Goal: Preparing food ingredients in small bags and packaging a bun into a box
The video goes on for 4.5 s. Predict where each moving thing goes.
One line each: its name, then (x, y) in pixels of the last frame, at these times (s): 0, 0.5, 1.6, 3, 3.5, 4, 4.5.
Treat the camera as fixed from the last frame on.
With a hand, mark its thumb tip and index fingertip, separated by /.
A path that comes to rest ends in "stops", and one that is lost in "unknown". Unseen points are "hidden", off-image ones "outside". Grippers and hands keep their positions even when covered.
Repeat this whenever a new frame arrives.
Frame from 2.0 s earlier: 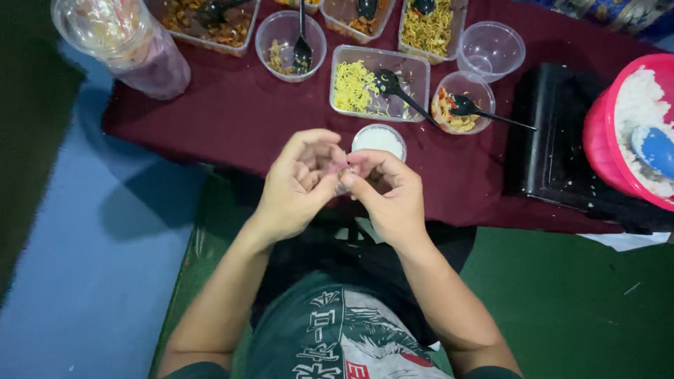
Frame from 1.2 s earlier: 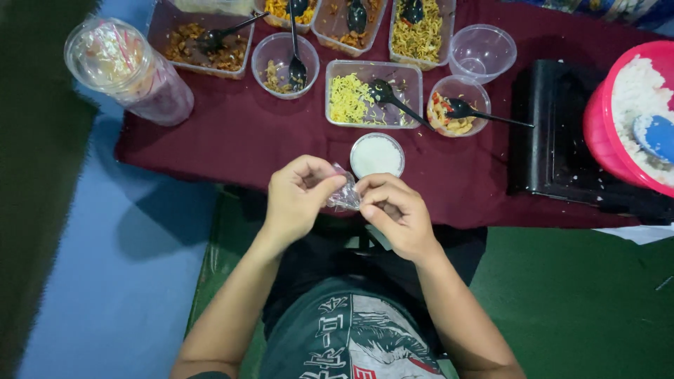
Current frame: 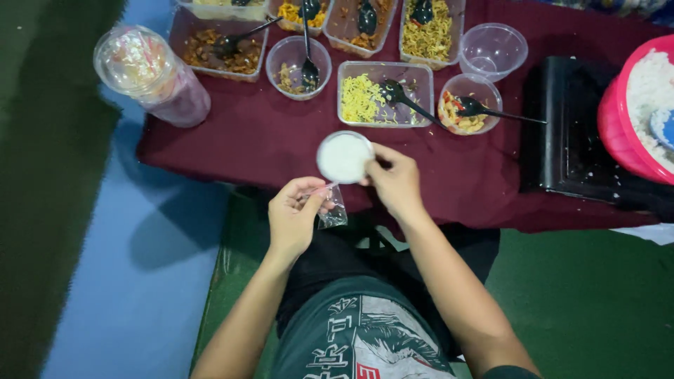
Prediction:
small clear zip bag: (332, 206) (299, 210) (334, 182) (388, 172) (392, 173) (395, 180) (386, 165)
small round cup of white rice: (344, 157) (269, 134) stops
clear rectangular tub of yellow shreds: (385, 95) (385, 95) (394, 154) stops
black plastic spork: (412, 104) (412, 104) (420, 165) (438, 169) stops
left hand: (325, 193)/(324, 182) (289, 198)/(286, 189) (321, 170)/(321, 160) (389, 176)/(389, 171) (389, 177)/(388, 178) (378, 190)/(384, 186) (379, 156)/(380, 157)
right hand: (373, 164)/(371, 144) (301, 141)/(298, 127) (405, 189)/(401, 186) (383, 178)/(392, 170) (405, 171)/(402, 168) (406, 183)/(402, 177) (398, 178)/(395, 173)

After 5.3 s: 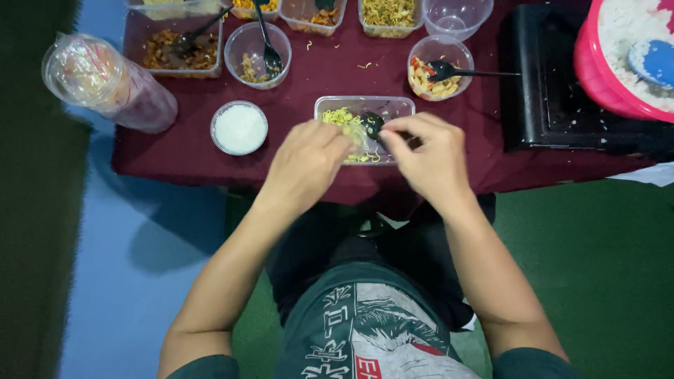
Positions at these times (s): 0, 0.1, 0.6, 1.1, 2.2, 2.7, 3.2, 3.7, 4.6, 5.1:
small clear zip bag: (355, 136) (340, 130) (331, 133) (337, 136) (337, 134) (337, 133) (337, 131) (337, 117) (361, 122) (357, 129)
black plastic spork: (376, 128) (376, 128) (387, 130) (382, 128) (385, 131) (379, 132) (373, 133) (395, 123) (385, 80) (360, 102)
left hand: (353, 148)/(350, 144) (336, 139)/(337, 135) (328, 138)/(325, 134) (333, 143)/(331, 140) (336, 143)/(334, 139) (336, 142)/(334, 137) (336, 140)/(333, 134) (332, 123)/(323, 118) (361, 132)/(356, 126) (361, 134)/(356, 129)
right hand: (384, 133)/(383, 129) (404, 135)/(414, 121) (417, 150)/(416, 142) (402, 159)/(397, 147) (414, 150)/(410, 141) (435, 120)/(420, 127) (404, 127)/(398, 124) (433, 119)/(428, 116) (413, 71)/(408, 71) (392, 91)/(388, 86)

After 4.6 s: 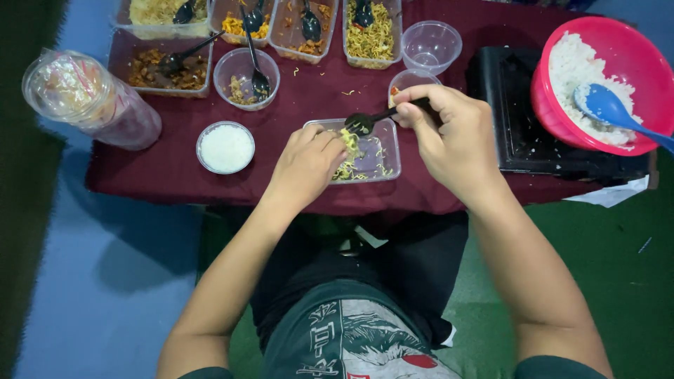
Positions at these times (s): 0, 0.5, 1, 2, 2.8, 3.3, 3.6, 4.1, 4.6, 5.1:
small clear zip bag: (345, 144) (342, 150) (339, 148) (322, 149) (325, 143) (343, 148) (341, 149) (341, 151) (325, 149) (316, 145)
black plastic spork: (382, 115) (367, 129) (394, 126) (388, 146) (391, 145) (378, 125) (374, 131) (370, 139) (385, 145) (387, 151)
left hand: (346, 154)/(341, 147) (345, 156)/(341, 150) (342, 156)/(336, 151) (318, 157)/(316, 153) (323, 147)/(319, 146) (341, 157)/(338, 151) (339, 159)/(338, 152) (341, 161)/(339, 154) (319, 158)/(319, 154) (311, 150)/(310, 149)
right hand: (396, 101)/(392, 101) (377, 118)/(374, 113) (420, 108)/(411, 109) (415, 134)/(411, 132) (424, 136)/(420, 134) (401, 115)/(397, 110) (392, 125)/(388, 121) (381, 132)/(378, 128) (413, 133)/(408, 130) (407, 137)/(403, 136)

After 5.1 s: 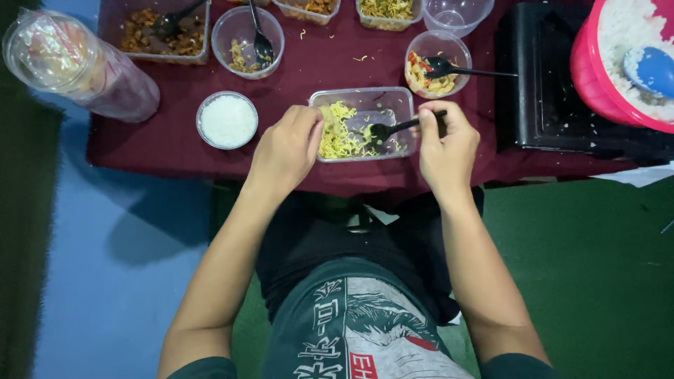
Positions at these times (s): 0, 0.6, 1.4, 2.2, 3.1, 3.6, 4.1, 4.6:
small clear zip bag: (325, 118) (328, 118) (353, 121) (349, 127) (351, 138) (351, 133) (340, 123) (362, 131)
black plastic spork: (402, 125) (390, 131) (396, 106) (377, 113) (384, 105) (389, 99) (404, 122) (395, 133)
left hand: (320, 124)/(319, 122) (325, 122)/(322, 119) (350, 135)/(349, 130) (347, 139)/(349, 130) (350, 138)/(351, 136) (349, 136)/(349, 132) (340, 120)/(337, 121) (357, 121)/(358, 118)
right hand: (426, 110)/(421, 108) (421, 117)/(417, 114) (415, 87)/(412, 81) (383, 101)/(380, 94) (394, 88)/(385, 84) (412, 80)/(404, 71) (431, 102)/(431, 95) (367, 138)/(380, 99)

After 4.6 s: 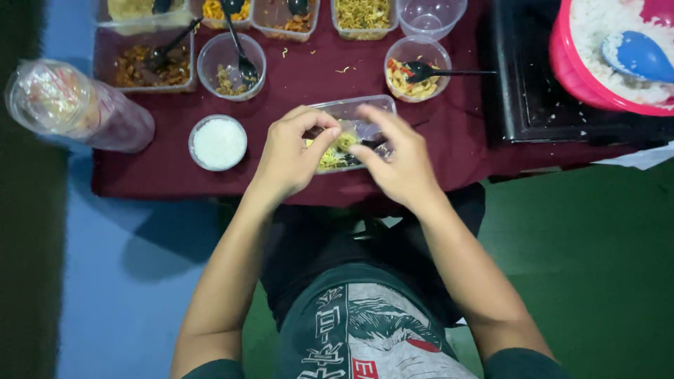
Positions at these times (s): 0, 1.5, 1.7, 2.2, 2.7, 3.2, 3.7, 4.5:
small clear zip bag: (344, 141) (349, 148) (351, 156) (348, 162) (366, 153) (346, 164) (321, 179) (263, 131)
left hand: (338, 132)/(340, 128) (345, 136)/(347, 131) (348, 145)/(350, 142) (343, 151)/(340, 150) (290, 146)/(293, 139) (233, 144)/(236, 132) (324, 186)/(312, 164) (286, 151)/(276, 138)
right hand: (350, 147)/(358, 109) (355, 136)/(357, 129) (359, 142)/(358, 137) (359, 151)/(362, 150) (374, 143)/(378, 139) (362, 146)/(358, 142) (334, 163)/(329, 157) (388, 149)/(390, 143)

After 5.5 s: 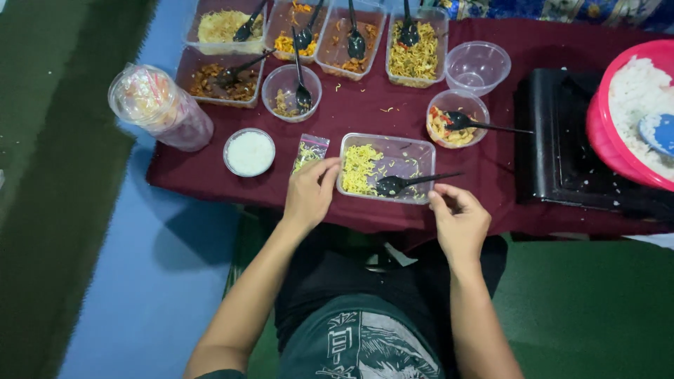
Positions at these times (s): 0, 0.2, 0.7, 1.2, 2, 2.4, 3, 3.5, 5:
clear rectangular tub of yellow shreds: (386, 168) (386, 169) (382, 155) (361, 114) stops
left hand: (338, 166)/(341, 158) (319, 141)/(314, 131) (297, 122)/(296, 127) (293, 124)/(294, 127) (289, 134)/(285, 137) (268, 121)/(258, 111) (161, 85)/(157, 85) (152, 87)/(151, 91) (353, 202)/(352, 203)
right hand: (434, 195)/(440, 184) (432, 194)/(439, 182) (421, 186)/(426, 182) (400, 141)/(405, 138) (382, 186)/(390, 186) (382, 185)/(390, 186) (384, 184)/(392, 189) (384, 184)/(393, 190) (392, 197)/(386, 197)

